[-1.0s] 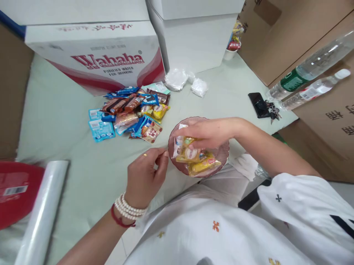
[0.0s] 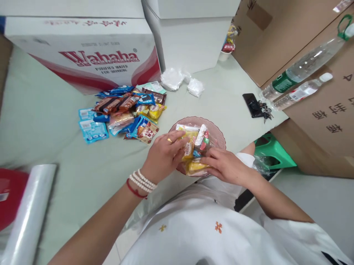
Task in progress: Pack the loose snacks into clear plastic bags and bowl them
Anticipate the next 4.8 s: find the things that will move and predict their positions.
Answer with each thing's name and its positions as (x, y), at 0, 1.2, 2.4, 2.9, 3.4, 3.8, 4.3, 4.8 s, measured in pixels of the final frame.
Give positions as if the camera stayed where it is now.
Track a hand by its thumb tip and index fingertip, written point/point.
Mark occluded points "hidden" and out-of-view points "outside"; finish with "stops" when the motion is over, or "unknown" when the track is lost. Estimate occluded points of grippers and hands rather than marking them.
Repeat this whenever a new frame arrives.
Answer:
pink plastic bowl: (197, 146) (225, 102) (217, 76) stops
yellow snack in clear wrap: (188, 141) (209, 64) stops
clear plastic bag: (195, 87) (195, 87) (189, 104) (177, 146) (178, 148) (172, 146) (159, 140) (165, 139)
left hand: (183, 147)/(190, 139) (150, 153)/(154, 150) (157, 151)/(151, 144) (157, 142)/(154, 141) (164, 145)/(164, 147) (153, 141)/(157, 143) (137, 138)/(141, 140) (123, 144)/(127, 143)
right hand: (207, 168)/(200, 161) (229, 120)/(228, 120) (187, 109)/(191, 111) (186, 131)/(193, 133) (176, 131)/(184, 134) (176, 135)/(178, 132) (167, 142)/(164, 139) (194, 123)/(198, 124)

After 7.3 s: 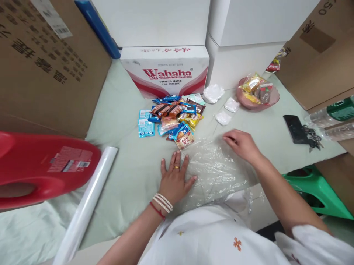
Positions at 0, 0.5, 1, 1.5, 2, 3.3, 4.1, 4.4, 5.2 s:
clear plastic bag: (217, 169) (216, 173) (216, 173) (216, 173) (209, 169) (206, 162) (212, 164) (213, 164) (220, 142)
yellow snack packet: (194, 120) (213, 113) (207, 171) (207, 169) (209, 167) (202, 164) (204, 163) (204, 163) (220, 141)
left hand: (194, 175)/(187, 156) (195, 176)/(186, 155) (195, 176)/(185, 155) (191, 178)/(181, 155) (183, 200)/(186, 199) (186, 159)/(185, 157) (208, 177)/(210, 162) (205, 175)/(210, 162) (175, 188)/(182, 179)
right hand: (225, 137)/(221, 138) (214, 119)/(212, 105) (205, 167)/(199, 158) (212, 174)/(199, 165) (237, 188)/(231, 187) (209, 173)/(202, 173) (224, 167)/(226, 159) (226, 162)/(229, 164) (228, 140)/(223, 132)

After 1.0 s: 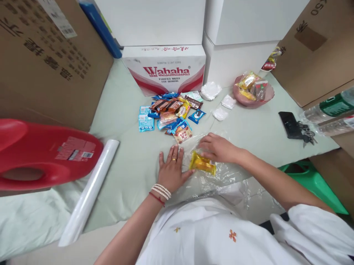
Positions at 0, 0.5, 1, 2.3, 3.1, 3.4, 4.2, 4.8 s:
clear plastic bag: (213, 169) (213, 169) (205, 162) (203, 157) (209, 158) (209, 158) (216, 137) (247, 85)
yellow snack packet: (203, 163) (203, 162) (205, 160) (198, 157) (201, 157) (201, 157) (215, 136) (247, 85)
left hand: (192, 169)/(183, 149) (188, 170)/(178, 148) (180, 190)/(183, 189) (183, 153)/(182, 151) (204, 170)/(207, 156) (201, 168)/(206, 156) (173, 179)/(179, 171) (170, 179)/(176, 170)
right hand: (201, 159)/(195, 151) (207, 166)/(195, 158) (231, 179)/(226, 179) (205, 165)/(198, 166) (219, 160)/(221, 153) (220, 154)/(223, 157) (223, 135)/(218, 127) (251, 83)/(253, 78)

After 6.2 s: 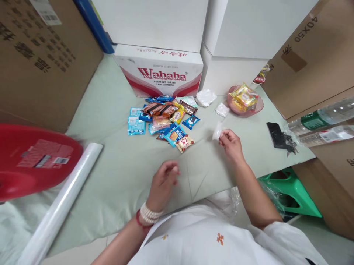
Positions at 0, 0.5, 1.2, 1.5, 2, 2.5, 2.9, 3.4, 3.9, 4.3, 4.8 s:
clear plastic bag: (218, 132) (217, 137) (215, 156) (210, 154) (205, 155) (193, 156) (191, 160) (188, 159) (203, 158) (199, 162) (202, 159)
left hand: (178, 167)/(178, 165) (207, 132)/(200, 133) (211, 160)/(209, 163) (192, 156)/(190, 158) (187, 154)/(186, 152) (168, 157)/(161, 161) (172, 156)/(166, 159) (188, 163)/(185, 165) (179, 163)/(180, 165) (197, 156)/(192, 159) (192, 163)/(187, 163)
right hand: (219, 134)/(220, 135) (235, 147)/(235, 148) (220, 159)/(219, 156) (214, 156)/(214, 159) (212, 161)/(210, 162) (224, 157)/(226, 152) (187, 164)/(185, 163) (189, 157)/(191, 160) (211, 158)/(212, 157) (205, 167)/(202, 167) (215, 151)/(216, 154)

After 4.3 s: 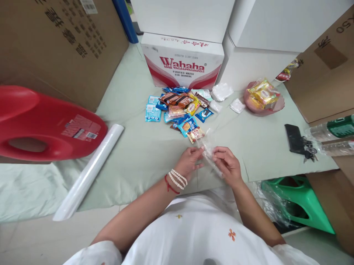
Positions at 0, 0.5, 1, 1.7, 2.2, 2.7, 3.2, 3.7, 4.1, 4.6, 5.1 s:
clear plastic bag: (209, 153) (211, 152) (207, 156) (197, 161) (189, 159) (191, 148) (186, 154) (191, 157) (200, 157) (202, 162) (201, 160)
left hand: (207, 148)/(202, 150) (201, 153)/(196, 154) (204, 152)/(200, 155) (189, 148)/(192, 152) (176, 145)/(178, 153) (164, 145)/(168, 150) (159, 139)/(165, 146) (168, 150)/(167, 147) (176, 159)/(181, 149) (182, 163)/(179, 145) (184, 168)/(177, 145)
right hand: (214, 158)/(211, 159) (226, 146)/(226, 149) (220, 150)/(218, 152) (216, 142)/(216, 147) (216, 149)/(217, 153) (219, 134)/(222, 138) (204, 146)/(211, 139) (208, 152)/(210, 151) (214, 153)/(216, 151) (224, 160)/(226, 158) (208, 124)/(208, 116)

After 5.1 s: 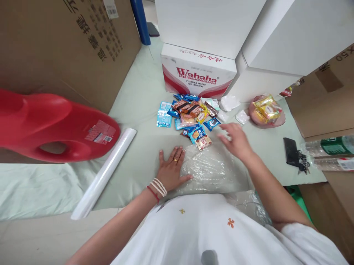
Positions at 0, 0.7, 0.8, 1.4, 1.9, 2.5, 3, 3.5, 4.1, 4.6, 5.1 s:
clear plastic bag: (210, 169) (210, 169) (210, 169) (210, 169) (210, 169) (210, 169) (208, 166) (206, 157) (209, 158) (204, 161) (206, 162)
pink snack packet: (188, 119) (215, 111) (218, 113) (223, 132) (203, 163) (206, 162) (208, 161) (208, 161) (209, 161) (205, 160) (203, 161)
left hand: (191, 174)/(186, 151) (191, 174)/(186, 152) (191, 174)/(186, 152) (191, 174)/(185, 151) (190, 174)/(185, 151) (185, 177)/(188, 163) (181, 184)/(187, 179) (185, 154)/(183, 156) (201, 166)/(205, 160) (199, 166)/(200, 166) (190, 161)/(185, 159)
right hand: (218, 136)/(218, 128) (219, 113)/(220, 111) (222, 115)/(223, 114) (227, 130)/(223, 130) (205, 168)/(203, 154) (215, 188)/(211, 167) (224, 185)/(221, 180) (226, 159)/(227, 161) (208, 144)/(207, 142) (214, 169)/(201, 163) (212, 171)/(200, 165)

